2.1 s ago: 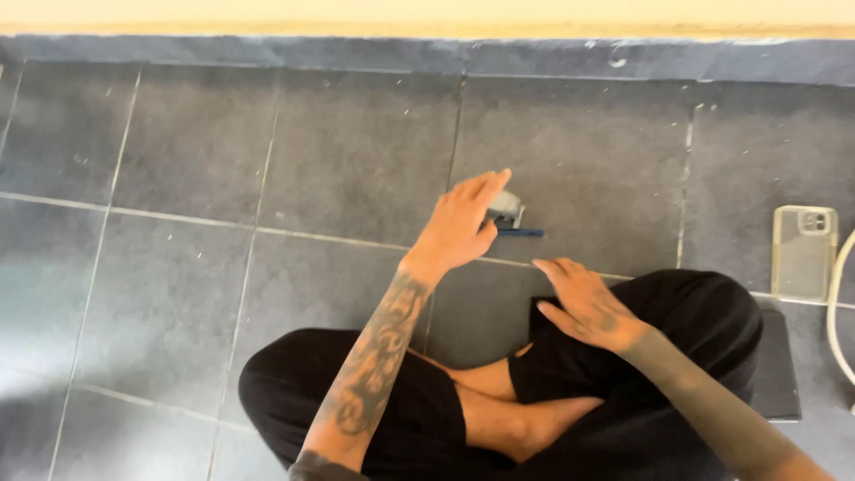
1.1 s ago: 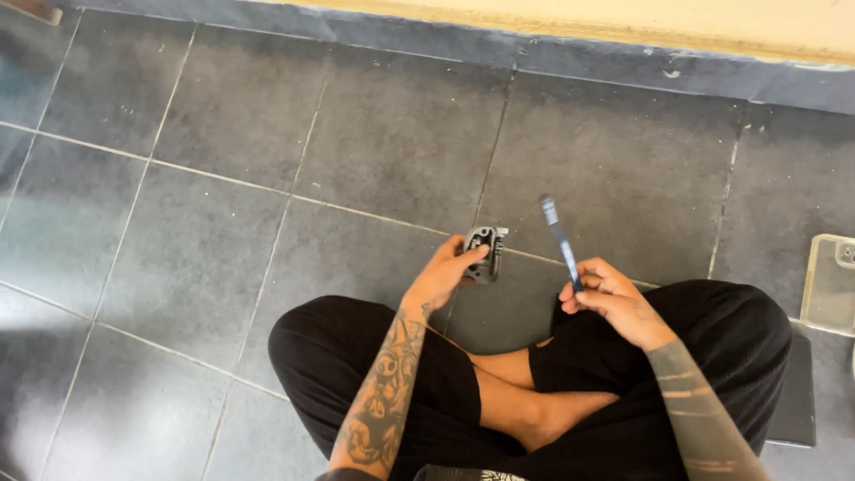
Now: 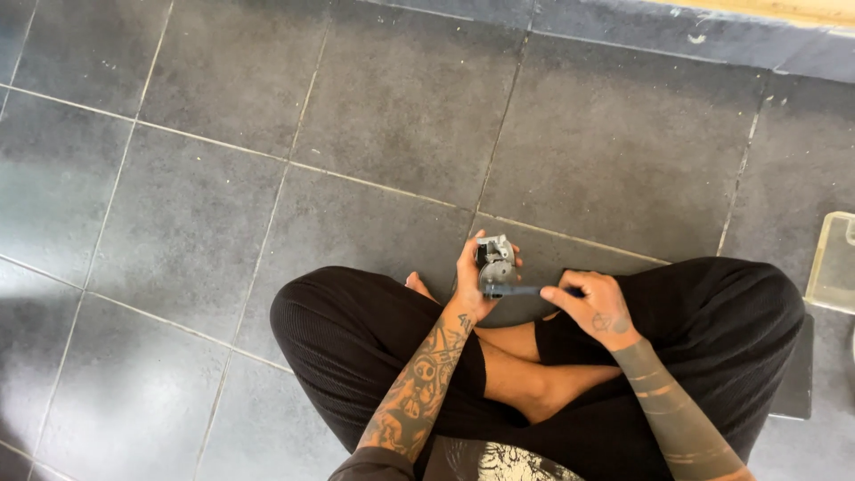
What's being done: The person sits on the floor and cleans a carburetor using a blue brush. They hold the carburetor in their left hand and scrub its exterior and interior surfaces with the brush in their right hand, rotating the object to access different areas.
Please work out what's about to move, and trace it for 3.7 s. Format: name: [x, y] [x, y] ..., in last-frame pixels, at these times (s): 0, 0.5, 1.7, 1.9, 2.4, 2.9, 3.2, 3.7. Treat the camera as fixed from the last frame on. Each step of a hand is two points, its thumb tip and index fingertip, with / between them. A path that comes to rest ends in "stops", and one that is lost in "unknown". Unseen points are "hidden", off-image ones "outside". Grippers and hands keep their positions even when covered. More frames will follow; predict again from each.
gray metal carburetor: [497, 265] [494, 264] [486, 269] [484, 267] [492, 258] [504, 264] [502, 264] [525, 284]
blue brush: [530, 291] [535, 287] [570, 265] [565, 281] [541, 277] [529, 293] [536, 280] [572, 232]
left hand: [480, 231]/[515, 247] [478, 231]/[502, 245] [477, 233]/[507, 250] [475, 233]/[505, 252] [480, 227]/[502, 237] [490, 234]/[516, 248] [488, 232]/[509, 240] [534, 250]/[534, 258]
right hand: [547, 286]/[566, 297] [539, 284]/[565, 295] [547, 279]/[580, 294] [542, 285]/[578, 297] [541, 273]/[575, 286] [540, 285]/[571, 297] [547, 282]/[566, 293] [562, 260]/[577, 269]

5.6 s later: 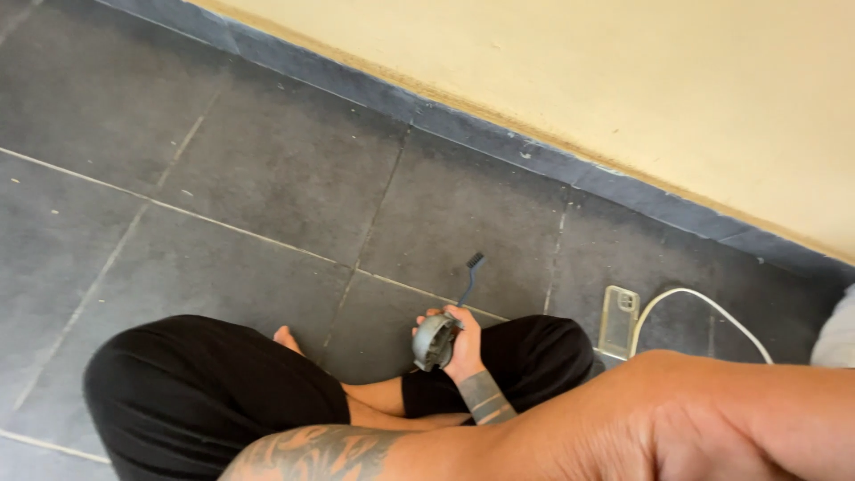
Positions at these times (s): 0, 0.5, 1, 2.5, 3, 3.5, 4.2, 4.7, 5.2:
gray metal carburetor: [434, 342] [448, 349] [429, 350] [356, 326] [358, 329] [364, 334] [367, 333] [370, 330] [372, 336]
blue brush: [469, 286] [489, 293] [463, 290] [398, 330] [400, 333] [412, 332] [408, 340] [417, 331] [422, 331]
right hand: [446, 307]/[439, 313] [445, 309]/[435, 315] [440, 313]/[433, 318] [415, 338]/[407, 335] [405, 334]/[412, 347] [412, 339]/[426, 349] [414, 339]/[431, 368] [419, 333]/[434, 355] [425, 333]/[435, 352]

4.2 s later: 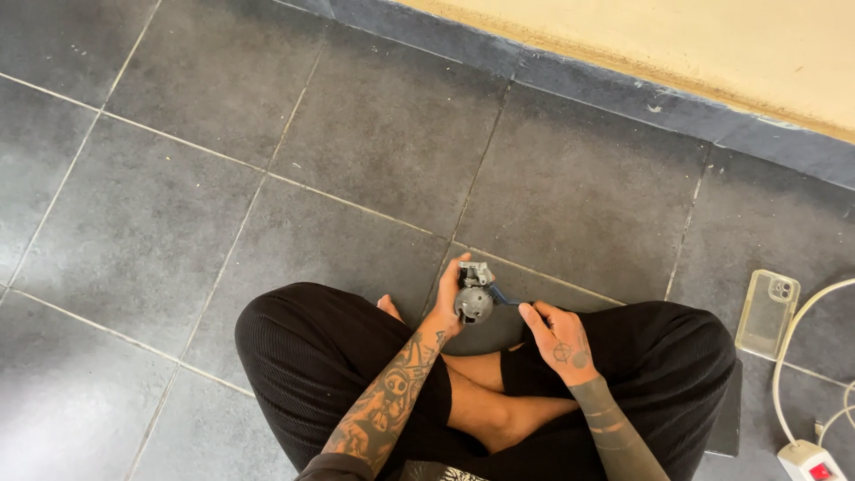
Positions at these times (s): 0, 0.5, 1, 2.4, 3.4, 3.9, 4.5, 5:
left hand: [470, 254]/[481, 273] [473, 253]/[489, 276] [483, 261]/[505, 292] [479, 256]/[490, 276] [477, 257]/[486, 263] [475, 255]/[482, 261] [477, 254]/[486, 274] [481, 256]/[499, 274]

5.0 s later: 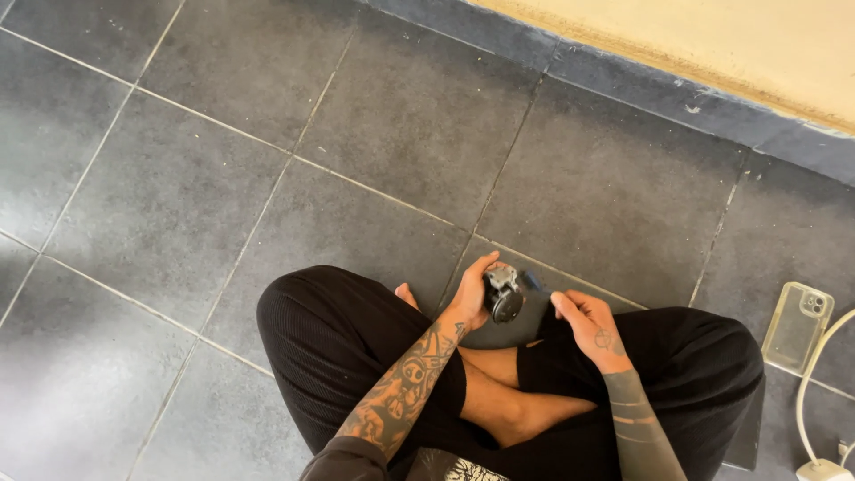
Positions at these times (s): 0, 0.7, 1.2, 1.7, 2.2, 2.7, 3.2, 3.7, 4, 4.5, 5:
blue brush: [548, 294] [555, 290] [552, 290] [540, 296] [557, 266] [536, 282] [544, 287] [544, 290] [546, 288] [543, 291] [538, 290]
left hand: [499, 252]/[517, 271] [515, 254]/[520, 269] [515, 255]/[521, 267] [508, 250]/[516, 265] [493, 246]/[515, 260] [513, 266]/[527, 278] [517, 266]/[529, 279] [518, 267]/[527, 280] [520, 264]/[529, 276] [511, 262]/[514, 268] [499, 265]/[508, 265]
right hand: [554, 295]/[558, 317] [556, 296]/[557, 289] [558, 292]/[557, 289] [550, 295]/[546, 297] [567, 273]/[557, 275] [542, 288]/[543, 288] [550, 297]/[556, 292] [548, 299]/[555, 296] [552, 300]/[559, 296] [548, 303]/[552, 299] [543, 299]/[547, 299]

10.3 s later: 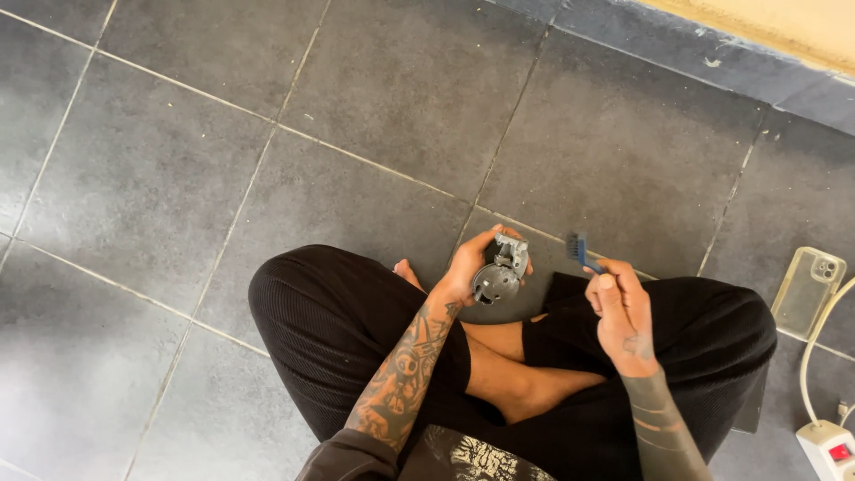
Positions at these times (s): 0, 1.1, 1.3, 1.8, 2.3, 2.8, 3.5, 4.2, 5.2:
gray metal carburetor: [501, 273] [489, 254] [489, 258] [499, 258] [500, 246] [503, 242] [516, 248] [511, 252] [517, 260]
blue brush: [590, 263] [527, 281] [541, 272] [549, 276] [528, 286] [524, 260] [535, 264] [529, 271] [545, 280]
left hand: [501, 225]/[523, 241] [476, 224]/[502, 236] [475, 226]/[493, 233] [489, 224]/[517, 227] [479, 221]/[515, 225] [478, 224]/[492, 225] [496, 226]/[506, 228] [491, 228]/[504, 229] [508, 235]/[518, 230]
right hand: [605, 276]/[586, 273] [542, 291]/[540, 284] [548, 281]/[544, 276] [559, 285]/[552, 278] [541, 299]/[535, 282] [541, 290]/[529, 261] [546, 277]/[529, 255] [545, 285]/[536, 271] [560, 292]/[540, 272]

